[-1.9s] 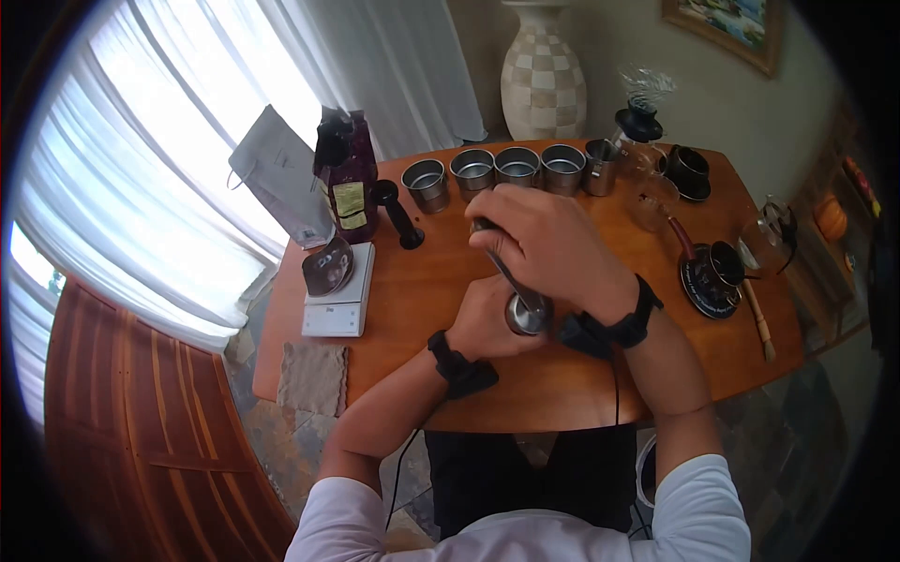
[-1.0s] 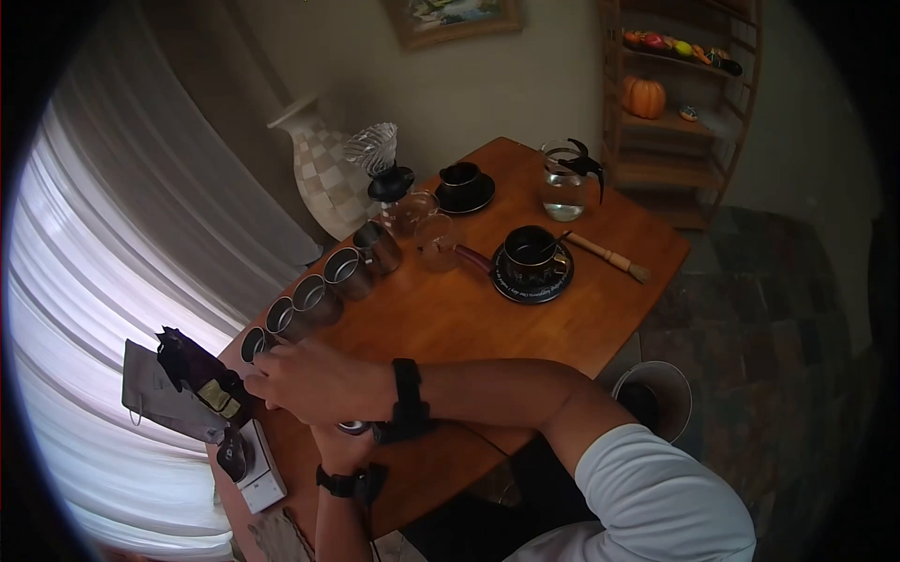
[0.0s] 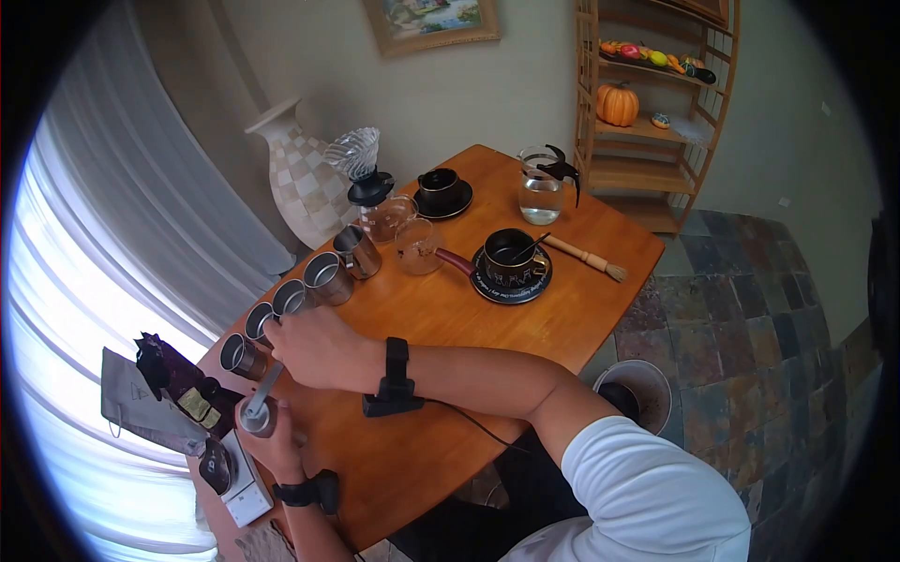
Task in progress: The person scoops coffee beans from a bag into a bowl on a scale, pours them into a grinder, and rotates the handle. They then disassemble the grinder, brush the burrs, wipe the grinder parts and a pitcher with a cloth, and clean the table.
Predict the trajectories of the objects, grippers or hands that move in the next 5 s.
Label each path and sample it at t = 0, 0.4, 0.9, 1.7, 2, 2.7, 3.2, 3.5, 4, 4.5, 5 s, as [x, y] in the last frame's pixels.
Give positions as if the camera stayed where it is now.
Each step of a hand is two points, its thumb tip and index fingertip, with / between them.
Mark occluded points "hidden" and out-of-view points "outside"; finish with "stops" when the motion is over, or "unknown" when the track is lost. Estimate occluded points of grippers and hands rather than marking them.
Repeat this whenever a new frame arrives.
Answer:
brown and steel manual coffee grinder: [257, 419] [294, 412] [281, 419] [330, 423] [256, 421] [273, 406] [260, 417] [266, 408] [316, 453] [258, 411] [318, 408]
left hand: [279, 403]/[269, 399] [320, 414]/[303, 404] [307, 407]/[293, 401] [355, 417]/[332, 404] [285, 403]/[269, 400] [286, 406]/[268, 402] [288, 397]/[269, 394] [293, 398]/[276, 390] [367, 421]/[345, 405] [287, 401]/[267, 394] [340, 420]/[314, 404]
right hand: [283, 355]/[283, 337] [291, 486]/[278, 468] [289, 348]/[289, 332] [267, 368]/[268, 350] [300, 441]/[293, 421] [287, 359]/[294, 344] [300, 426]/[296, 408] [301, 398]/[300, 382] [281, 487]/[263, 471] [296, 407]/[295, 387] [274, 351]/[274, 338]

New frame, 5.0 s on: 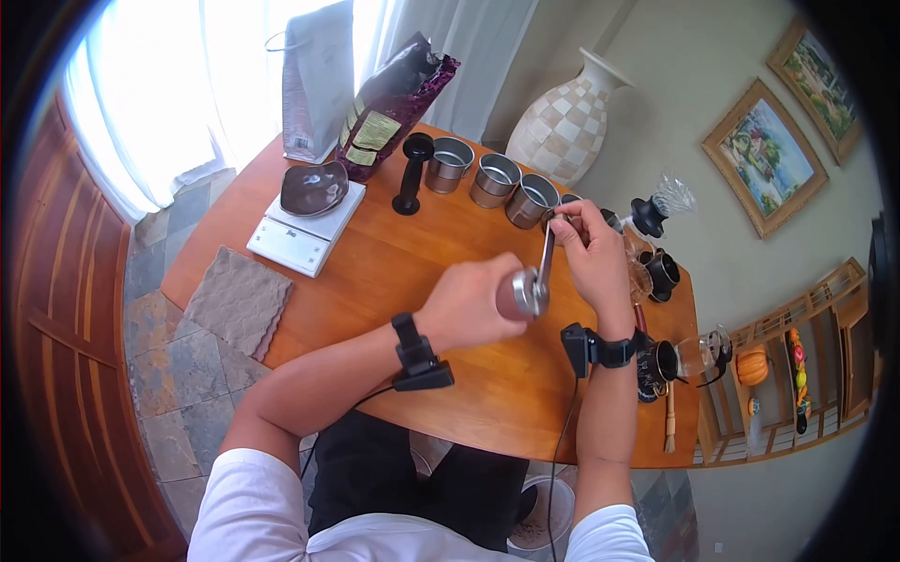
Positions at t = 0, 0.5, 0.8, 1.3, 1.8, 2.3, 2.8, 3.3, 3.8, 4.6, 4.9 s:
brown and steel manual coffee grinder: [519, 295] [503, 271] [515, 296] [495, 291] [467, 224] [490, 301] [479, 232] [526, 309] [511, 313] [523, 356] [521, 294]
left hand: [524, 325]/[520, 289] [507, 296]/[498, 265] [516, 314]/[518, 280] [508, 304]/[500, 270] [489, 248]/[473, 221] [515, 323]/[515, 299] [501, 255]/[483, 226] [521, 330]/[523, 293] [520, 330]/[521, 293] [530, 383]/[546, 347] [525, 332]/[524, 296]
right hand: [553, 226]/[560, 218] [487, 315]/[500, 293] [551, 219]/[559, 211] [491, 310]/[502, 289] [542, 255]/[560, 256] [477, 310]/[489, 282] [557, 265]/[578, 269] [562, 230]/[571, 226] [494, 341]/[501, 317] [486, 319]/[496, 294] [551, 234]/[558, 235]

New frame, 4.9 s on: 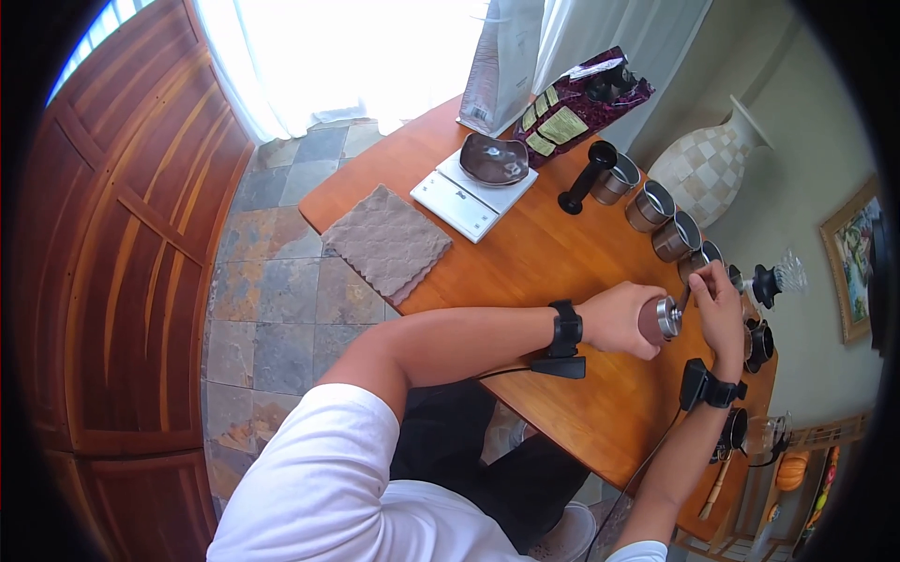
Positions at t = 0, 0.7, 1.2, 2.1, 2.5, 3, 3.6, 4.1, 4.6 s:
brown and steel manual coffee grinder: [658, 320] [657, 361] [644, 257] [657, 315] [666, 308] [653, 337] [644, 268] [663, 315] [653, 341]
left hand: [655, 356]/[662, 322] [636, 384]/[650, 354] [655, 288]/[647, 256] [653, 343]/[658, 305] [657, 349]/[663, 306] [644, 360]/[651, 322] [650, 299]/[642, 259] [649, 351]/[660, 311] [647, 357]/[655, 321]
right hand: [695, 274]/[699, 277] [665, 328]/[674, 307] [690, 322]/[702, 320] [662, 358]/[671, 343] [714, 280]/[714, 284] [669, 309]/[673, 300] [663, 337]/[678, 328] [708, 266]/[706, 267] [643, 359]/[660, 337]

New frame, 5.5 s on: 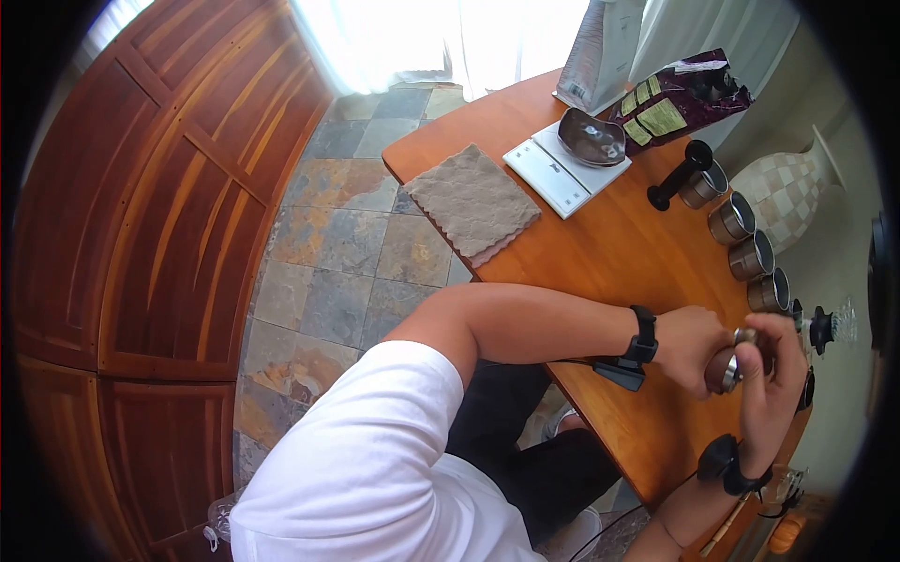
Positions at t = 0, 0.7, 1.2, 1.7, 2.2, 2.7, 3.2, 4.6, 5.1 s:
brown and steel manual coffee grinder: [723, 370] [725, 357] [730, 255] [721, 390] [732, 307] [741, 316] [726, 357] [741, 338] [736, 281]
left hand: [704, 391]/[717, 358] [707, 375]/[720, 341] [732, 294]/[727, 256] [698, 406]/[724, 374] [722, 338]/[726, 310] [734, 351]/[736, 315] [710, 377]/[724, 340] [718, 360]/[727, 335] [739, 316]/[739, 288]
right hand: [740, 341]/[753, 327] [729, 349]/[744, 338] [777, 319]/[779, 339] [775, 300]/[777, 298] [756, 335]/[757, 340] [785, 296]/[781, 304] [742, 358]/[751, 343] [706, 385]/[724, 364] [783, 333]/[786, 343]

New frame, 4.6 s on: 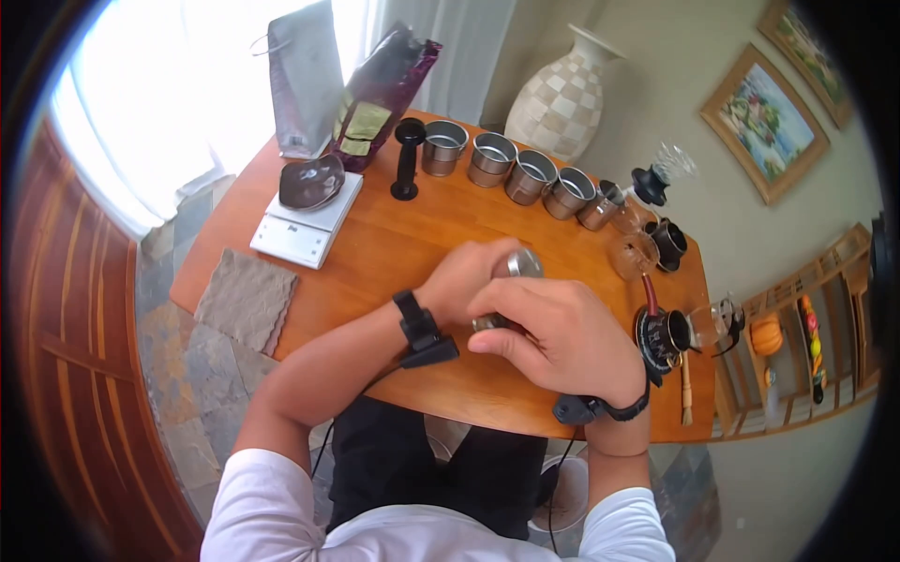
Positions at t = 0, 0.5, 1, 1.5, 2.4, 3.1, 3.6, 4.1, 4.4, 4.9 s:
brown and steel manual coffee grinder: [516, 270] [486, 222] [545, 330] [483, 212] hidden [509, 240] [486, 218] [519, 283] [489, 216] [498, 245]
left hand: [521, 297]/[518, 268] [513, 247]/[500, 222] [544, 339]/[547, 307] [485, 232]/[474, 210] [534, 327]/[540, 295] [503, 267]/[498, 236] [518, 246]/[504, 216] [537, 305]/[532, 274] [498, 231]/[486, 205] [528, 268]/[516, 237]
right hand: [478, 346]/[488, 314] [573, 229]/[586, 234] [524, 250]/[538, 237] [521, 276]/[540, 267] [497, 328]/[514, 307] [531, 297]/[545, 282] [573, 221]/[586, 222] [561, 203]/[569, 202] [536, 278]/[550, 266] [566, 209]/[575, 210]

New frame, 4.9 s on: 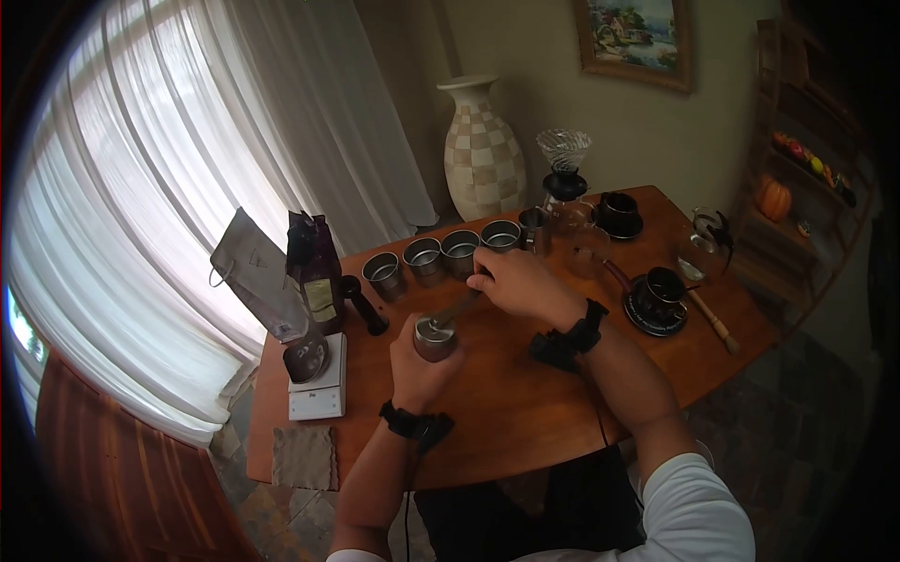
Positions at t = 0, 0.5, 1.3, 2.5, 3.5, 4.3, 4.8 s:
brown and steel manual coffee grinder: [435, 339] [417, 327] [423, 317] [417, 316] [470, 369] [478, 367] [441, 366]
left hand: [464, 341]/[443, 325] [442, 330]/[423, 317] [436, 333]/[411, 310] [441, 330]/[408, 310] [496, 375]/[482, 351] [495, 380]/[484, 350] [482, 367]/[468, 342]
right hand: [471, 278]/[482, 271] [468, 288]/[479, 280] [475, 281]/[481, 275] [458, 314]/[463, 287] [422, 371]/[421, 353] [436, 293]/[441, 283] [416, 391]/[416, 370]

